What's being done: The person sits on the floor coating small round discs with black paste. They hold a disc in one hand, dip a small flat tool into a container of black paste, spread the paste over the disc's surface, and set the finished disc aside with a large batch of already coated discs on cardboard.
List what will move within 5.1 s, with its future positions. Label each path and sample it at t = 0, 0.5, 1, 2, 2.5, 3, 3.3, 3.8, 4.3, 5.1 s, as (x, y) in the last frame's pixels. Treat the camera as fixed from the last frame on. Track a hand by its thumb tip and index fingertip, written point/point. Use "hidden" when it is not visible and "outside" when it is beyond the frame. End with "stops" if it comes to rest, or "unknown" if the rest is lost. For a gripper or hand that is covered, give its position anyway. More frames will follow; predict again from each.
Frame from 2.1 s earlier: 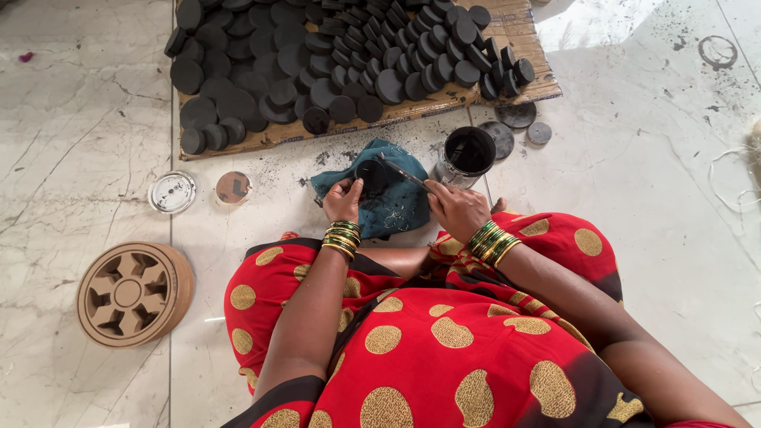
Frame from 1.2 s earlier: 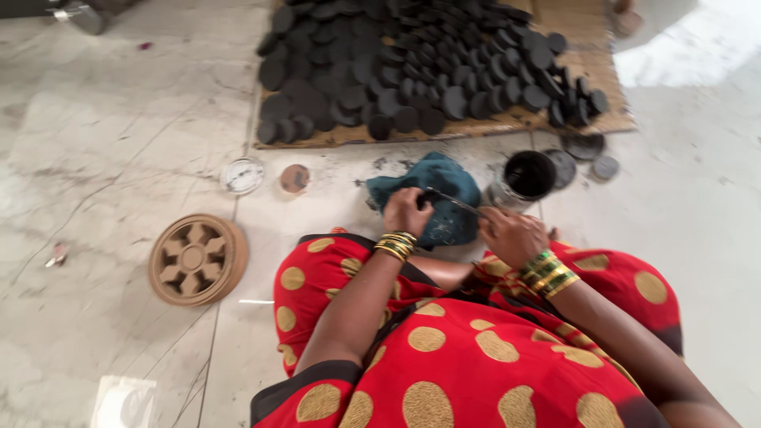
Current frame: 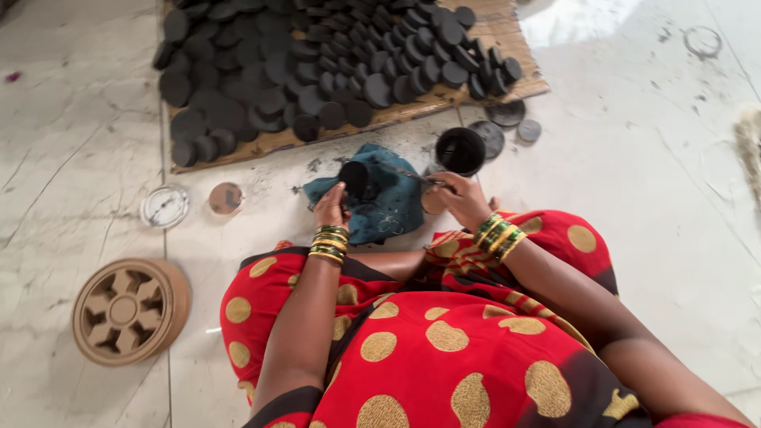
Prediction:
thin black paintbrush: (419, 178) (402, 185) (397, 195) (422, 178) (615, 85) (571, 116) (574, 119) (556, 119) (550, 117) (487, 139)
small black coated disc: (353, 178) (347, 173) (344, 172) (357, 176) (421, 104) (476, 31) (479, 32) (475, 34) (487, 34) (487, 34)
left hand: (342, 178)/(343, 181) (334, 177)/(336, 182) (331, 178)/(334, 180) (356, 201)/(356, 181) (407, 101)/(401, 105) (468, 25)/(458, 33) (468, 26)/(458, 36) (464, 31)/(456, 36) (468, 12)/(456, 12) (343, 221)/(306, 188)
right hand: (434, 186)/(429, 175) (431, 200)/(424, 185) (427, 209)/(418, 193) (455, 195)/(444, 175) (616, 133)/(614, 121) (584, 156)/(577, 145) (573, 156)/(570, 146) (560, 158)/(558, 144) (558, 154)/(555, 140) (513, 189)/(499, 172)

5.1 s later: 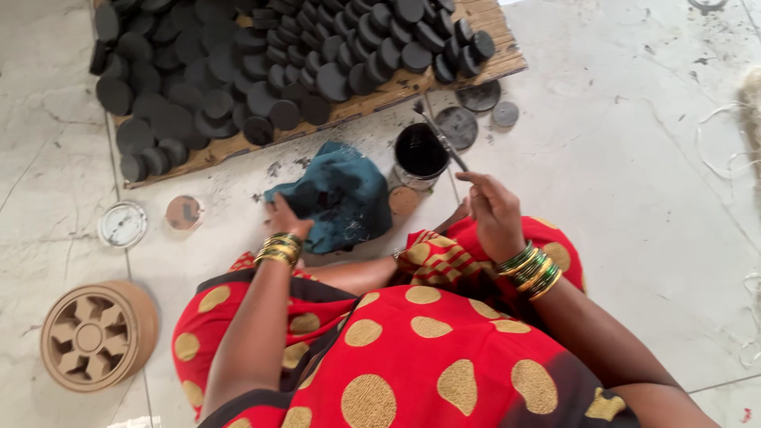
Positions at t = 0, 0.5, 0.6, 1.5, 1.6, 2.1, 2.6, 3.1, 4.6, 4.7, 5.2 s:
thin black paintbrush: (442, 139) (424, 145) (421, 144) (423, 160) (425, 154) (425, 151) (431, 158) (439, 166) (441, 142) (441, 145) (436, 161)
small tan wooden disc: (404, 201) (404, 201) (404, 201) (404, 201) (404, 201) (406, 219) (283, 229) (274, 255) (288, 208) (289, 209) (308, 207)
left hand: (313, 221)/(271, 189) (293, 192)/(289, 181) (296, 193)/(283, 175) (396, 223)/(391, 196) (394, 222)/(390, 194) (395, 222)/(394, 210) (291, 221)/(272, 207) (257, 233)/(259, 218) (270, 187)/(279, 190) (269, 185)/(270, 195) (291, 183)/(284, 195)
right hand: (473, 193)/(458, 176) (456, 184)/(441, 170) (456, 185)/(442, 172) (429, 164)/(425, 158) (429, 161)/(425, 156) (429, 157)/(426, 151) (438, 159)/(434, 146) (445, 165)/(441, 153) (444, 140)/(448, 135) (443, 147)/(447, 143) (434, 162)/(446, 167)

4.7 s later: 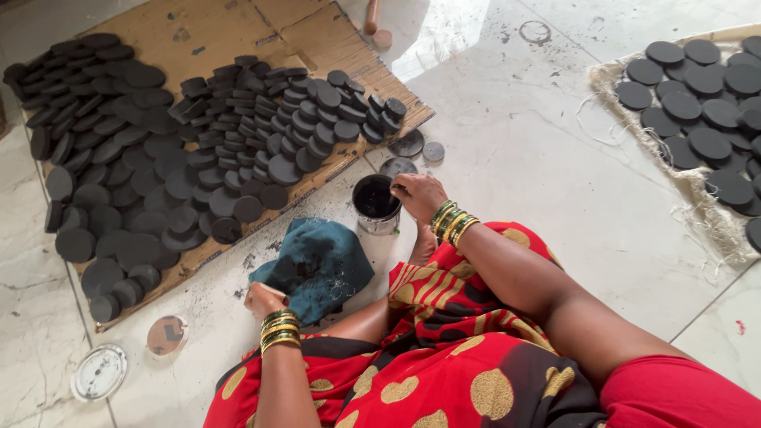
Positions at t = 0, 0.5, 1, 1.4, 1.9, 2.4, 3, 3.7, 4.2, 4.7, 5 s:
small tan wooden disc: (272, 291) (291, 286) (278, 268) (294, 261) (300, 251) (304, 242) (307, 252) (310, 245) (314, 240) stops
left hand: (247, 278)/(250, 287) (268, 270)/(263, 286) (253, 257)/(262, 256) (274, 252)/(286, 247) (291, 250)/(290, 233) (290, 242)/(295, 241) (293, 252)/(294, 237) (293, 246)/(302, 238) (307, 240)/(309, 233) (302, 237)/(309, 238) (299, 238)/(308, 236)
right hand: (392, 190)/(394, 187) (389, 205)/(401, 207) (395, 204)/(404, 202) (396, 195)/(405, 193) (390, 191)/(393, 186) (386, 194)/(389, 189) (387, 189)/(390, 187) (406, 171)/(401, 171) (408, 176)/(404, 176) (411, 176)/(407, 176) (422, 168)/(415, 169)

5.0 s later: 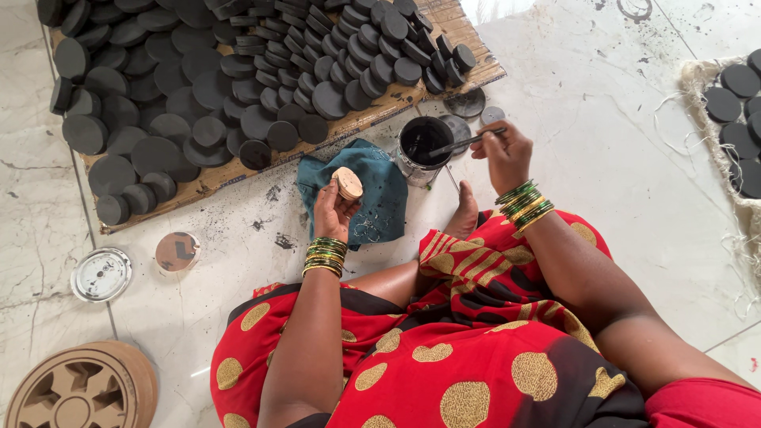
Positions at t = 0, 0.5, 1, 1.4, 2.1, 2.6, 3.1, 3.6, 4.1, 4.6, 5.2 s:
thin black paintbrush: (461, 144) (469, 130) (424, 155) (395, 176) (390, 180) (390, 182) (389, 180) (393, 180) stops
right hand: (490, 133)/(481, 132) (528, 124)/(514, 125) (477, 145)/(467, 146) (440, 169)/(431, 169) (419, 193)/(414, 181) (419, 197)/(413, 185) (419, 196)/(414, 183) stops

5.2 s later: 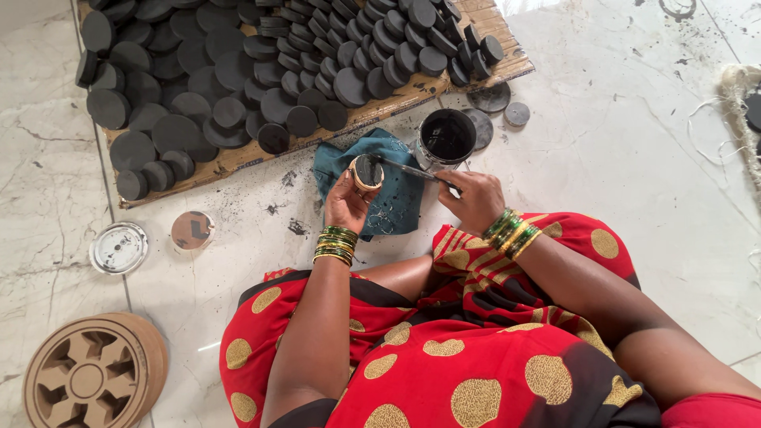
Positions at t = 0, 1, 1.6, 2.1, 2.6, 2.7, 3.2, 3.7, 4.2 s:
thin black paintbrush: (415, 171) (410, 188) (407, 172) (413, 179) (412, 182) (413, 173) (407, 191) stops
right hand: (442, 187)/(436, 173) (438, 205)/(432, 195) (437, 191)/(431, 176) (442, 195)/(438, 183) (441, 199)/(436, 187) (440, 192)/(436, 179) (434, 207)/(429, 197) stops

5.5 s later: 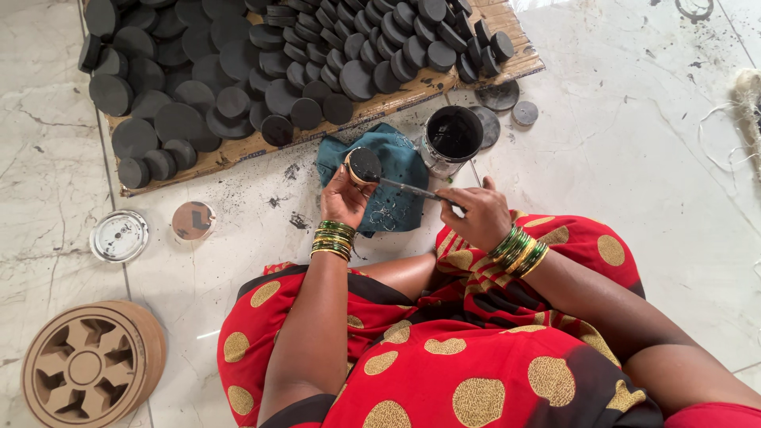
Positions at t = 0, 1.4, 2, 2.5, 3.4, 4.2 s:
thin black paintbrush: (416, 190) (416, 168) (417, 181) (478, 144) (477, 133) (508, 125)
left hand: (341, 165)/(354, 155) (346, 167)/(360, 156) (344, 165)/(357, 155) (350, 160)/(353, 168) (386, 182)/(337, 141) (389, 187)/(377, 176)
right hand: (444, 204)/(439, 194) (441, 188)/(438, 176) (446, 191)/(439, 181) (498, 156)/(503, 150) (478, 131)/(479, 123) (546, 110)/(545, 111)

